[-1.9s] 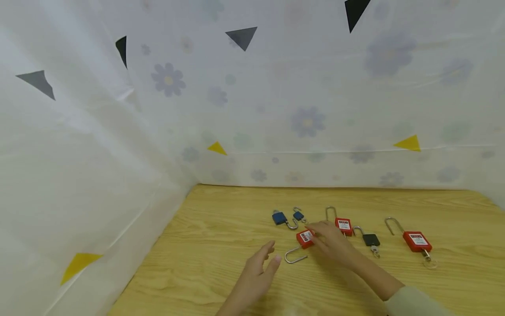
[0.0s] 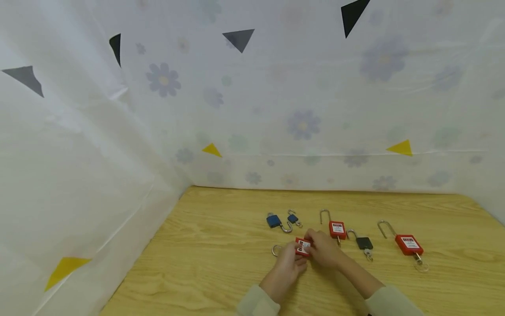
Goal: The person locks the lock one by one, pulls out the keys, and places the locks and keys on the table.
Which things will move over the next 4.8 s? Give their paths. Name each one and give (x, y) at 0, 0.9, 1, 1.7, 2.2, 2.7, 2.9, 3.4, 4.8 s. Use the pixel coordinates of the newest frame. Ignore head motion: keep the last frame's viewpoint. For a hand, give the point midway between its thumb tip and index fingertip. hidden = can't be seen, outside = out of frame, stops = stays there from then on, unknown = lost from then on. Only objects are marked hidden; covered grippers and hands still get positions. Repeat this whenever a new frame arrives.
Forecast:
red padlock with white label: (303, 248) (310, 261) (310, 263) (317, 281) (327, 302) (326, 298) (327, 297) (326, 294) (317, 270)
silver key with square head: hidden (315, 281) (314, 283) (317, 301) outside outside outside outside (321, 294)
left hand: (304, 246) (312, 256) (312, 259) (321, 277) (329, 295) (327, 292) (327, 292) (326, 286) (318, 262)
right hand: (308, 245) (315, 258) (315, 262) (325, 274) (319, 249) (323, 251) (325, 251) (329, 251) (325, 282)

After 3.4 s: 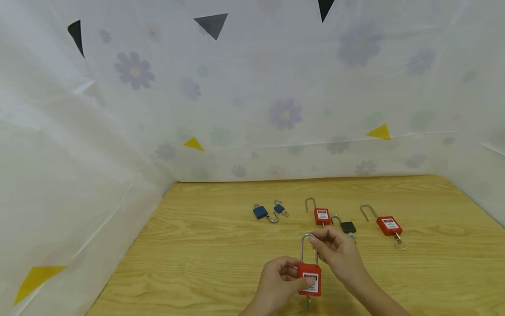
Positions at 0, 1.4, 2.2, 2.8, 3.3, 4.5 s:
red padlock with white label: (309, 279) (301, 257) (301, 256) (302, 258) (302, 259) (305, 261)
silver key with square head: (309, 302) (306, 279) (302, 278) (303, 281) (302, 282) (307, 284)
left hand: (311, 272) (302, 249) (302, 248) (303, 251) stops
right hand: (313, 238) (311, 268) (308, 279) (308, 282) (306, 283) (312, 286)

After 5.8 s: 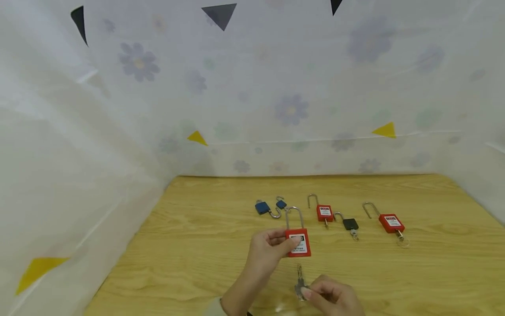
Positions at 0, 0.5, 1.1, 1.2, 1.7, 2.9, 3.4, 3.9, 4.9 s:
red padlock with white label: (297, 242) (291, 242) (273, 239) (273, 240) (273, 243) (270, 252) stops
silver key with square head: (301, 284) (284, 289) (272, 288) stops
left hand: (299, 236) (291, 234) (276, 234) (275, 234) (276, 237) (272, 245) (269, 248) (266, 241) (266, 213)
right hand: (306, 292) (287, 297) (274, 293) (274, 292) (275, 291) (327, 260) (334, 261) (339, 267) (338, 272)

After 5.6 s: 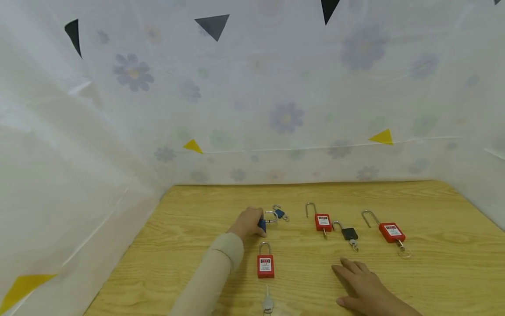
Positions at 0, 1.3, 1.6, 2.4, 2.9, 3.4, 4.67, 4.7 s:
larger blue padlock: (263, 224) (290, 257) (292, 265) (301, 274) stops
silver key with round head: hidden (289, 274) (290, 283) (301, 292) (299, 293) (297, 293) (300, 291) (301, 291)
left hand: (267, 230) (298, 253) (300, 260) (312, 268) stops
right hand: (336, 285) (335, 277) (325, 244) (289, 254) (302, 244) stops

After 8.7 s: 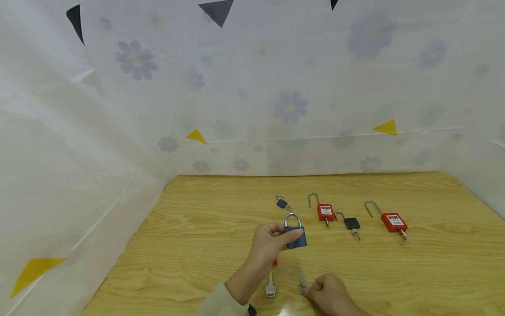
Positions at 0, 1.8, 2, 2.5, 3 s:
larger blue padlock: (295, 236) (303, 255) (302, 255) (302, 260) (302, 260)
left hand: (300, 231) (308, 252) (307, 252) stops
right hand: (310, 295) (385, 279) (385, 281) stops

